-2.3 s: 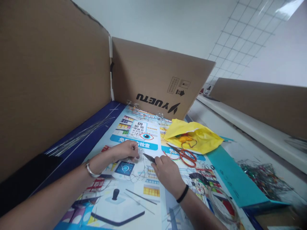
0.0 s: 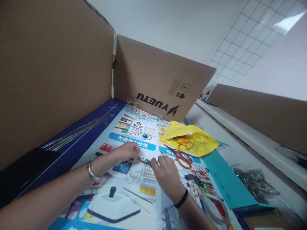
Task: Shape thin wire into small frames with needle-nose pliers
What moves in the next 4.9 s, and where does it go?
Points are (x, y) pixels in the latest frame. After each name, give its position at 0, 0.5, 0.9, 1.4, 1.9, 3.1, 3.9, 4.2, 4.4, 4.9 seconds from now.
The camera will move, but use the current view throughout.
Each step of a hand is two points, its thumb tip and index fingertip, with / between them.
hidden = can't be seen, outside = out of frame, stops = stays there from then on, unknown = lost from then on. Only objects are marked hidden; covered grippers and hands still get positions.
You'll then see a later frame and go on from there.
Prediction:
yellow-handled needle-nose pliers: (150, 163) (150, 164) (151, 164) (149, 165) (149, 168) (151, 167) (148, 169) (148, 169) (148, 169) (151, 167)
thin looped wire frame: (136, 168) (135, 167) (136, 169) (135, 170) (135, 173) (135, 171) stops
left hand: (140, 157)/(139, 153) (139, 157)/(140, 153) (138, 158)/(139, 154) (137, 159)/(139, 155) (135, 160)/(140, 158) (141, 160)/(140, 157) (136, 162)/(139, 160) (136, 163)/(139, 160) (136, 163)/(139, 160) (138, 160)/(139, 157)
right hand: (157, 164)/(154, 161) (153, 167)/(154, 165) (152, 167)/(154, 167) (152, 168)/(153, 167) (150, 171)/(152, 171) (151, 170)/(155, 170) (151, 172)/(153, 172) (150, 173)/(152, 173) (150, 174)/(152, 173) (151, 170)/(154, 170)

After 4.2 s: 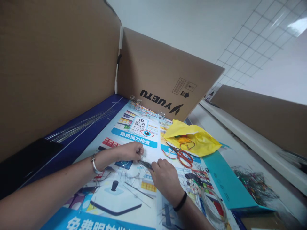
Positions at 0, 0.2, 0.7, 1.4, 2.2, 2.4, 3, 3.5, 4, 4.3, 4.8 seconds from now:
yellow-handled needle-nose pliers: (150, 166) (150, 166) (153, 164) (151, 165) (156, 163) (156, 162) (156, 166) (159, 162) (160, 160) stops
thin looped wire frame: (134, 169) (134, 168) (135, 167) (134, 168) (135, 165) (136, 165) (135, 165) (140, 160) (141, 158) stops
left hand: (138, 159)/(142, 156) (138, 159)/(142, 156) (140, 157)/(141, 154) (139, 158)/(142, 155) (139, 154)/(140, 151) (139, 153)/(140, 151) (140, 151)/(140, 149) (144, 148)/(143, 147) (145, 147)/(143, 146) (144, 146)/(142, 146) (145, 151)/(146, 145)
right hand: (152, 170)/(154, 170) (151, 170)/(154, 170) (153, 167)/(156, 167) (152, 168)/(154, 167) (155, 165)/(157, 165) (156, 165)/(159, 165) (156, 168)/(159, 168) (160, 164)/(163, 165) (160, 164)/(163, 165) stops

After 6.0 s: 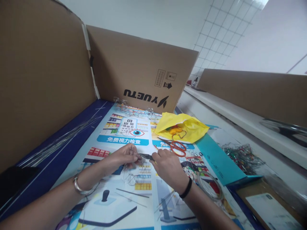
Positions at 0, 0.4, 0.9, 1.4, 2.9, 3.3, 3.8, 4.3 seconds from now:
yellow-handled needle-nose pliers: (150, 157) (150, 158) (149, 160) (148, 161) (147, 163) (146, 161) (146, 160) (148, 158)
left hand: (139, 158)/(136, 154) (138, 157)/(136, 154) (136, 155)/(134, 153) (134, 155)/(134, 154) (135, 157)/(133, 156) (135, 155)/(132, 154) (133, 155)/(132, 152) (134, 152)/(131, 151)
right hand: (152, 161)/(155, 160) (151, 162)/(154, 161) (150, 163)/(153, 162) (151, 163)/(153, 162) (147, 165)/(150, 165) (147, 165)/(150, 164) (148, 163)/(150, 163) (149, 161)/(151, 161)

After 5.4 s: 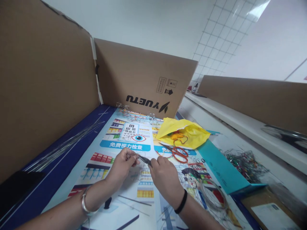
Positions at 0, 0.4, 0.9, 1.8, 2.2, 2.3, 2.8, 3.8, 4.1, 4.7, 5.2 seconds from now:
yellow-handled needle-nose pliers: (149, 162) (151, 162) (151, 162) (150, 165) (156, 162) (156, 162) (151, 164) (146, 172) (146, 171) (155, 160) (155, 159)
thin looped wire frame: (136, 167) (136, 167) (135, 167) (134, 169) (135, 169) (135, 169) (136, 169) (130, 178) (131, 178) (133, 168) (130, 166)
left hand: (140, 155)/(135, 156) (139, 155)/(136, 155) (139, 155)/(137, 155) (138, 157)/(137, 155) (139, 156)/(136, 154) (139, 156)/(136, 154) (140, 158)/(138, 157) (136, 169)/(136, 166) (137, 167)/(135, 165) (130, 155)/(130, 148) (120, 157)/(121, 158)
right hand: (152, 166)/(153, 166) (152, 165)/(154, 165) (152, 166)/(155, 166) (151, 168)/(153, 167) (154, 165)/(156, 165) (155, 166)/(158, 166) (154, 166)/(156, 167) (154, 171)/(154, 174) (152, 171)/(152, 173) (153, 164)/(156, 161) (146, 162)/(137, 160)

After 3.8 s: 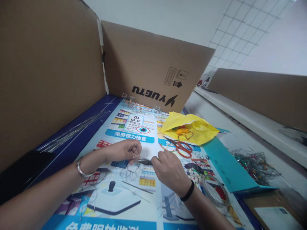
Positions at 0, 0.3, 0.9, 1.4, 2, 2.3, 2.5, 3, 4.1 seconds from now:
yellow-handled needle-nose pliers: (150, 162) (150, 162) (159, 152) (160, 151) stops
thin looped wire frame: (134, 166) (134, 166) (136, 157) (134, 155) (132, 162) (132, 164) (133, 164) (134, 164) (136, 159)
left hand: (140, 158)/(140, 155) (141, 157)/(139, 154) (134, 145)/(135, 138) (125, 146)/(125, 147) (120, 156)/(119, 161) (123, 160)/(123, 158) (123, 160)/(124, 159) (122, 166)/(126, 164) (127, 154)/(128, 152)
right hand: (157, 162)/(157, 165) (155, 162)/(155, 164) (156, 156)/(159, 153) (150, 153)/(141, 150) (144, 158)/(139, 154) (145, 163)/(139, 157) (145, 167)/(139, 158) (145, 164)/(141, 162) (148, 157)/(144, 152)

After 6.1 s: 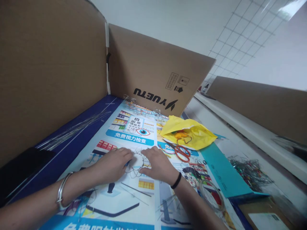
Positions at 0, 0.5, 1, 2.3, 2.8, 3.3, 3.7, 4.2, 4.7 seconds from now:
left hand: (126, 165)/(134, 161) (125, 166)/(133, 162) (125, 150)/(131, 148) (129, 169)/(132, 158) (134, 172)/(138, 151) (133, 178)/(136, 154) (132, 179)/(137, 151) (127, 207)/(144, 185) (123, 172)/(131, 157)
right hand: (141, 172)/(141, 153) (138, 173)/(141, 154) (141, 164)/(140, 155) (133, 172)/(135, 153) (142, 158)/(138, 147) (135, 168)/(137, 151) (143, 158)/(140, 148) (154, 161)/(146, 160) (144, 173)/(145, 157)

